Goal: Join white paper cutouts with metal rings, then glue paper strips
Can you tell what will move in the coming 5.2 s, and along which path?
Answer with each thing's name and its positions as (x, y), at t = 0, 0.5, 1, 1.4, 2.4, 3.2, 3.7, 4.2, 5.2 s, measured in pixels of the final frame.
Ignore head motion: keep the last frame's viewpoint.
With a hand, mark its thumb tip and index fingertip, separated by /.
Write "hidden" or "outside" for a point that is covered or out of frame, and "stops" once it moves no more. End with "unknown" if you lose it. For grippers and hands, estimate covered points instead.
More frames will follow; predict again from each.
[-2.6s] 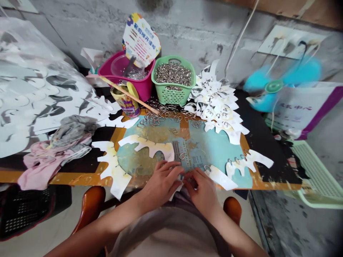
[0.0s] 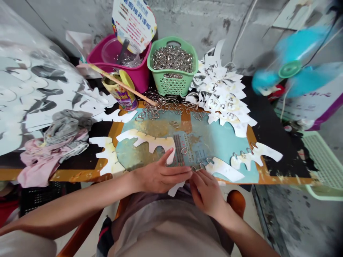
white notched paper cutout with metal rings: (206, 170) (207, 170) (206, 169) (206, 169) (206, 169) (207, 168) (206, 169) (202, 174) (188, 178)
left hand: (175, 176)/(188, 183) (170, 181)/(180, 177) (173, 185)/(178, 183) (173, 183)/(181, 176) (181, 175)/(183, 172) (183, 177)/(185, 172) (181, 177)/(181, 177) (174, 187)/(182, 180) (154, 189)/(157, 151)
right hand: (192, 183)/(185, 175) (189, 187)/(181, 176) (188, 182)/(179, 170) (190, 180)/(184, 169) (190, 173)/(189, 177) (190, 175)/(188, 178) (190, 179)/(187, 181) (201, 172)/(198, 165) (193, 176)/(190, 154)

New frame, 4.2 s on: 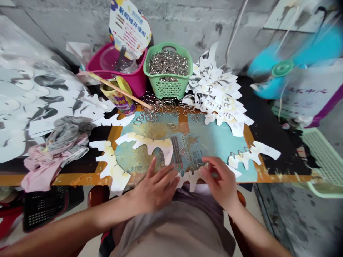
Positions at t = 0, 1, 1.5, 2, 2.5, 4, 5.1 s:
white notched paper cutout with metal rings: (199, 175) (184, 179) (186, 189) (186, 184) (184, 172) (188, 170) (184, 180)
left hand: (173, 188)/(180, 181) (150, 189)/(153, 153) (174, 176)/(177, 193) (184, 176)/(179, 188) (178, 181)/(175, 168) (190, 178)/(185, 178) (187, 175)/(182, 186)
right hand: (198, 173)/(195, 165) (189, 176)/(185, 155) (193, 185)/(192, 155) (202, 172)/(192, 148) (194, 174)/(193, 168) (195, 165)/(198, 145) (191, 175)/(193, 179)

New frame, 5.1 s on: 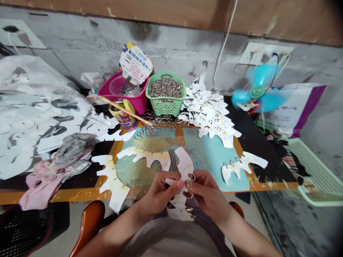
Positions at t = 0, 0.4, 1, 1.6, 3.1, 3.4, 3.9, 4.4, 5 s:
white notched paper cutout with metal rings: (181, 187) (179, 189) (179, 192) (181, 188) (191, 183) (191, 182) (189, 184) stops
left hand: (183, 183)/(180, 195) (175, 195)/(175, 176) (182, 185)/(182, 189) (178, 181)/(175, 181) (185, 175)/(186, 178) (184, 176)/(186, 178) (182, 174)/(182, 170) (178, 188)/(189, 179) (182, 194)/(187, 187)
right hand: (187, 181)/(189, 186) (185, 190)/(187, 193) (205, 165)/(189, 177) (187, 186)/(188, 194) (200, 187)/(200, 170) (202, 188)/(191, 180) (197, 191)/(190, 174) (198, 191)/(191, 182) (192, 191)/(189, 186)

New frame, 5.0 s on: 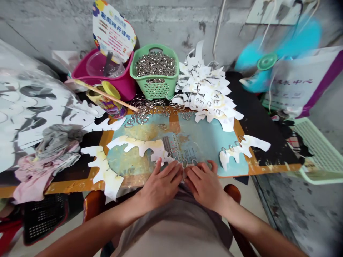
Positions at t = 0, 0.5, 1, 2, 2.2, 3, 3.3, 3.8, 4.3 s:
white notched paper cutout with metal rings: (183, 171) (186, 171) (190, 169) (190, 172) (190, 172) (186, 167) stops
left hand: (177, 181)/(182, 174) (178, 180)/(182, 172) (184, 169)/(182, 172) (192, 165)/(197, 166) (192, 168)/(195, 169) (185, 180)/(196, 170) (187, 180)/(195, 169) (191, 183)/(195, 173) (182, 182)/(195, 171)
right hand: (187, 178)/(184, 173) (210, 167)/(202, 159) (204, 175)/(200, 161) (204, 174)/(204, 155) (203, 174)/(203, 156) (204, 177)/(193, 167) (203, 176)/(197, 167) (217, 167)/(214, 161) (203, 164)/(207, 161)

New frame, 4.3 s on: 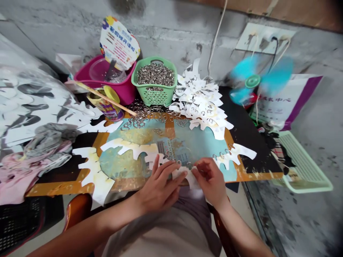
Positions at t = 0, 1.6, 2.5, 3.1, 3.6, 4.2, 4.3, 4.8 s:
white notched paper cutout with metal rings: (179, 171) (179, 161) (180, 163) (174, 167) (170, 185) (176, 174) (189, 169) (198, 101)
right hand: (195, 169)/(198, 166) (199, 163)/(196, 163) (225, 160)/(200, 148) (181, 164)/(177, 162) (176, 166)/(179, 173) (183, 162)/(185, 164) (203, 155)/(203, 154) (207, 95)/(204, 91)

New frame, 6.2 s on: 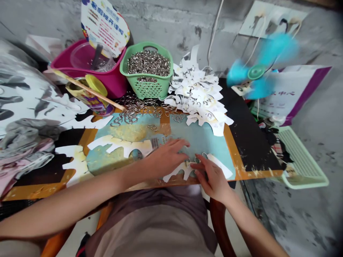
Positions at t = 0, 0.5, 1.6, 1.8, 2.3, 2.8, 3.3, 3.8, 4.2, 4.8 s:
left hand: (182, 159)/(185, 162) (186, 161)/(188, 167) (177, 162)/(182, 163) (181, 161)/(185, 161) (185, 162)/(188, 163) (179, 162)/(181, 164) (186, 164)/(189, 166) (181, 166)/(185, 170) (181, 166)/(185, 169) (177, 171)/(185, 168)
right hand: (198, 173)/(196, 155) (198, 171)/(191, 162) (195, 172)/(190, 165) (195, 172)/(191, 168) (195, 172)/(194, 164) (195, 175)/(186, 168) (195, 174)/(188, 168) (195, 177)/(186, 168) (193, 174)/(187, 167) (189, 171)/(188, 171)

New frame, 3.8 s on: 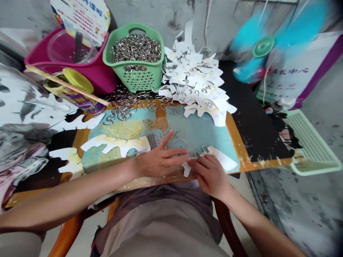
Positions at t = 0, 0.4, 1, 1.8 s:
left hand: (180, 162)/(185, 166) (181, 162)/(184, 165) (177, 167)/(185, 163) (184, 156)/(186, 148)
right hand: (196, 172)/(187, 163) (194, 169)/(187, 162) (189, 167)/(189, 166) (220, 153)/(223, 146)

